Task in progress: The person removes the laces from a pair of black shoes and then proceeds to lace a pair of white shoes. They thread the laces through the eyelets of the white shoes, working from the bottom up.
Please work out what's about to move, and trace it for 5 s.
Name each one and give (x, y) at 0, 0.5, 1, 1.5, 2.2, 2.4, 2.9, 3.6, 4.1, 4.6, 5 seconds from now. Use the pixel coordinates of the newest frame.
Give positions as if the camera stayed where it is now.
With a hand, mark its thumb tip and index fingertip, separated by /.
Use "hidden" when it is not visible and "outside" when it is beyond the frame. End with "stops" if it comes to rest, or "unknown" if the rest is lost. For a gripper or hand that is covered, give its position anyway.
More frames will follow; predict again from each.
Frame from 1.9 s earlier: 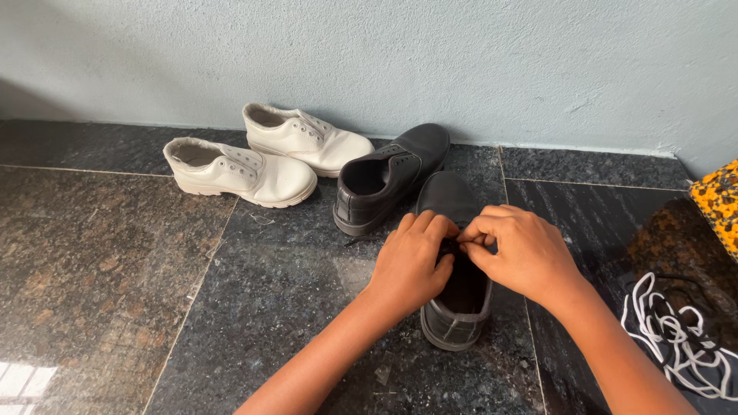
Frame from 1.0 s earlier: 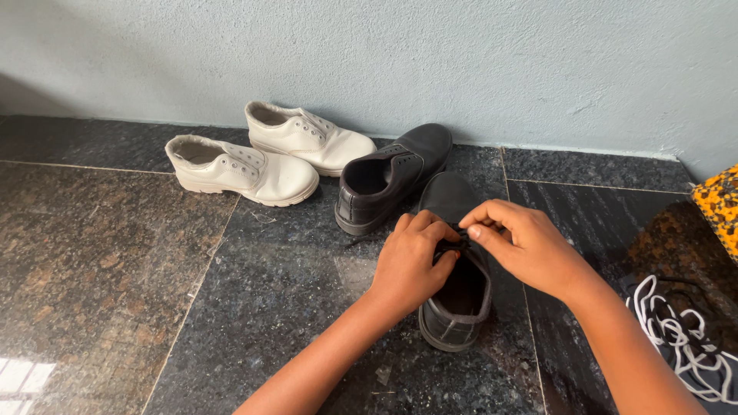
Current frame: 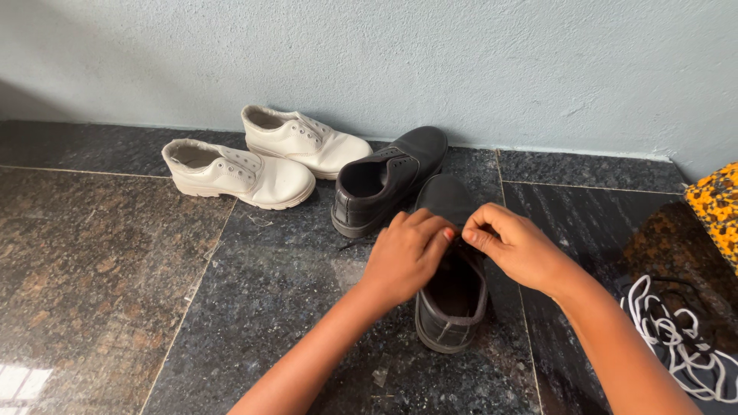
black shoelace: (459, 236) (464, 238) (476, 223) (464, 243) (465, 242) (461, 242) (462, 237) (456, 237) (445, 237) (456, 238) (464, 241)
left hand: (451, 236)/(450, 233) (457, 249)/(454, 244) (459, 237)/(457, 235) (361, 161)/(363, 161) (456, 250)/(456, 243) (456, 252)/(454, 246) (446, 242)/(442, 239) (377, 171)/(384, 174) (278, 163)/(264, 166) (440, 223)/(443, 218) (453, 246)/(455, 240)
right hand: (461, 232)/(467, 236) (471, 231)/(467, 216) (522, 190)/(512, 174) (584, 161)/(589, 145) (478, 249)/(471, 236) (472, 250)/(468, 241) (477, 240)/(478, 240) (575, 181)/(563, 157) (611, 173)/(618, 151) (470, 266)/(477, 235) (473, 258)/(477, 249)

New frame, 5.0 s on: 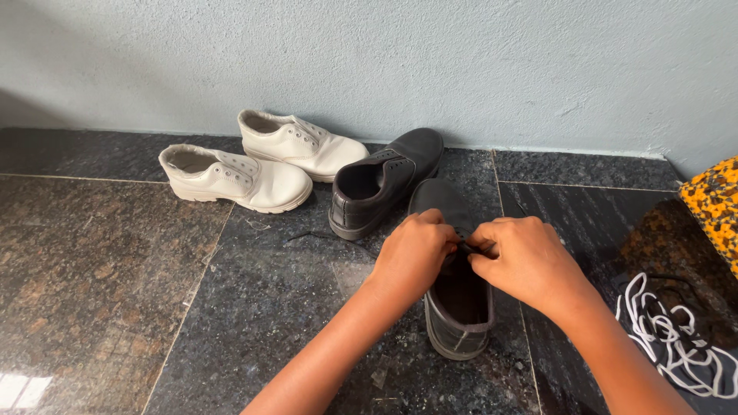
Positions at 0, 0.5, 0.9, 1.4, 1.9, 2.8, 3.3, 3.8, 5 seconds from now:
black shoelace: (462, 242) (457, 235) (455, 239) (457, 237) (455, 227) (452, 215) (444, 214) (442, 213) (453, 243)
left hand: (452, 247)/(453, 241) (444, 236)/(444, 235) (446, 242)/(446, 237) (457, 232)/(451, 229) (455, 222)/(450, 218) (463, 246)/(456, 231) (448, 220)/(442, 220) (467, 246)/(458, 241) (443, 255)/(440, 234)
right hand: (471, 259)/(475, 250) (466, 259)/(470, 248) (464, 245)/(469, 249) (460, 247)/(469, 246) (459, 246)/(462, 228) (469, 233)/(473, 231) (464, 249)/(463, 242) (471, 229)/(476, 230) (464, 256)/(461, 242)

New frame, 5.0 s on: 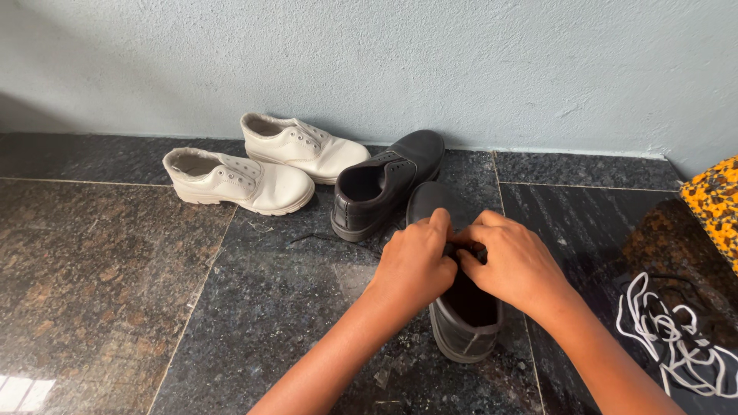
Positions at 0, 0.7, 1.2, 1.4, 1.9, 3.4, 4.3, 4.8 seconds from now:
black shoelace: (452, 244) (465, 237) (466, 239) (472, 230) (476, 225) (482, 218) (469, 242) (479, 234)
left hand: (443, 257)/(440, 236) (457, 244)/(451, 234) (456, 249)/(455, 237) (456, 240)/(453, 231) (458, 246)/(455, 239) (461, 245)/(456, 236) (440, 268)/(438, 254) (440, 234)/(444, 229)
right hand: (464, 257)/(460, 243) (470, 243)/(473, 237) (468, 236)/(469, 231) (464, 244)/(462, 227) (466, 236)/(466, 229) (466, 233)/(472, 231) (468, 232)/(468, 233) (510, 228)/(526, 188)

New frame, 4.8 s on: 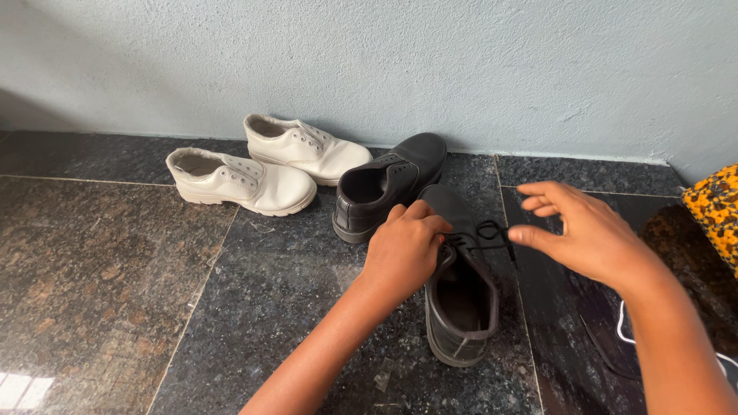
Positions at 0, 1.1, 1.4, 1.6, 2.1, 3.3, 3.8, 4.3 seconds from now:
black shoelace: (481, 237) (448, 237) (446, 239) (447, 237) (449, 232) (449, 221) (460, 218) (464, 245)
left hand: (441, 237)/(446, 232) (435, 230)/(434, 232) (444, 240)/(439, 231) (455, 248)/(444, 236) (455, 246)/(447, 232) (455, 222)/(447, 217) (452, 224)/(445, 218) (463, 244)/(458, 237)
right hand: (512, 232)/(528, 192) (459, 237)/(459, 236) (452, 239)/(454, 241) (454, 233)/(454, 235) (463, 228)/(462, 226) (455, 245)/(460, 240) (468, 232)/(464, 220) (466, 232)/(461, 226)

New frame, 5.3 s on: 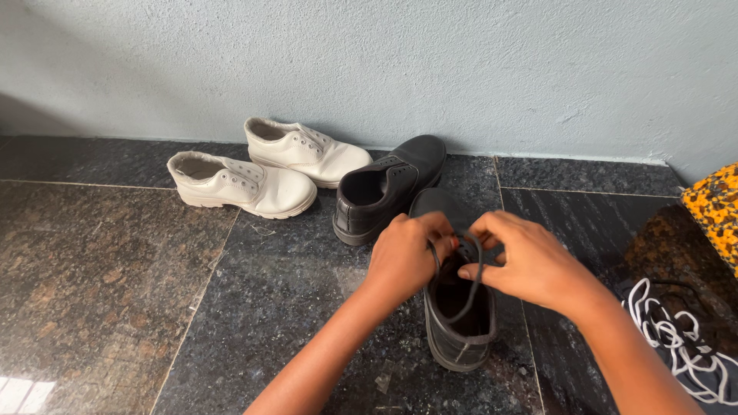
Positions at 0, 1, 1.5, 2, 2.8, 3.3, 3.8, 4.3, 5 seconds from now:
black shoelace: (468, 248) (408, 256) (446, 249) (449, 249) (450, 246) (457, 235) (466, 233) (482, 227) (480, 222)
left hand: (452, 242)/(446, 237) (382, 204)/(388, 190) (429, 240)/(441, 244) (433, 242)/(438, 243) (445, 242)/(440, 238) (448, 239)/(443, 235) (451, 244)/(449, 239) (451, 240)/(454, 228) (448, 242)/(451, 233)
right hand: (455, 278)/(473, 240) (461, 252)/(460, 249) (468, 253)/(469, 251) (465, 242)/(465, 248) (448, 254)/(453, 250) (457, 251)/(453, 237) (463, 232)/(459, 228) (467, 231)/(468, 229) (463, 238)/(464, 236)

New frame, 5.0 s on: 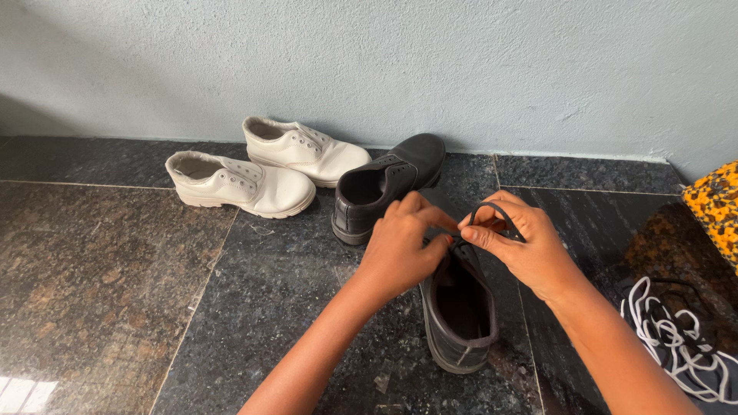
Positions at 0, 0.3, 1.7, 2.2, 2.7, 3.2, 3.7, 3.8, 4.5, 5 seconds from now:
black shoelace: (480, 219) (484, 216) (484, 224) (480, 224) (467, 218) (464, 216) (444, 233) (444, 235) (446, 230) (448, 224)
left hand: (448, 239)/(451, 230) (450, 229)/(448, 225) (427, 233)/(430, 234) (436, 231)/(439, 232) (435, 249)/(435, 247) (431, 234)/(431, 236) (440, 239)/(433, 235) (438, 233)/(433, 231) (445, 226)/(440, 220) (448, 232)/(439, 227)
right hand: (463, 235)/(464, 233) (457, 244)/(454, 227) (487, 203)/(484, 207) (504, 196)/(516, 171) (462, 245)/(454, 241) (445, 246)/(447, 241) (455, 229)/(459, 225) (451, 242)/(452, 236) (445, 248)/(448, 242) (460, 237)/(456, 226)

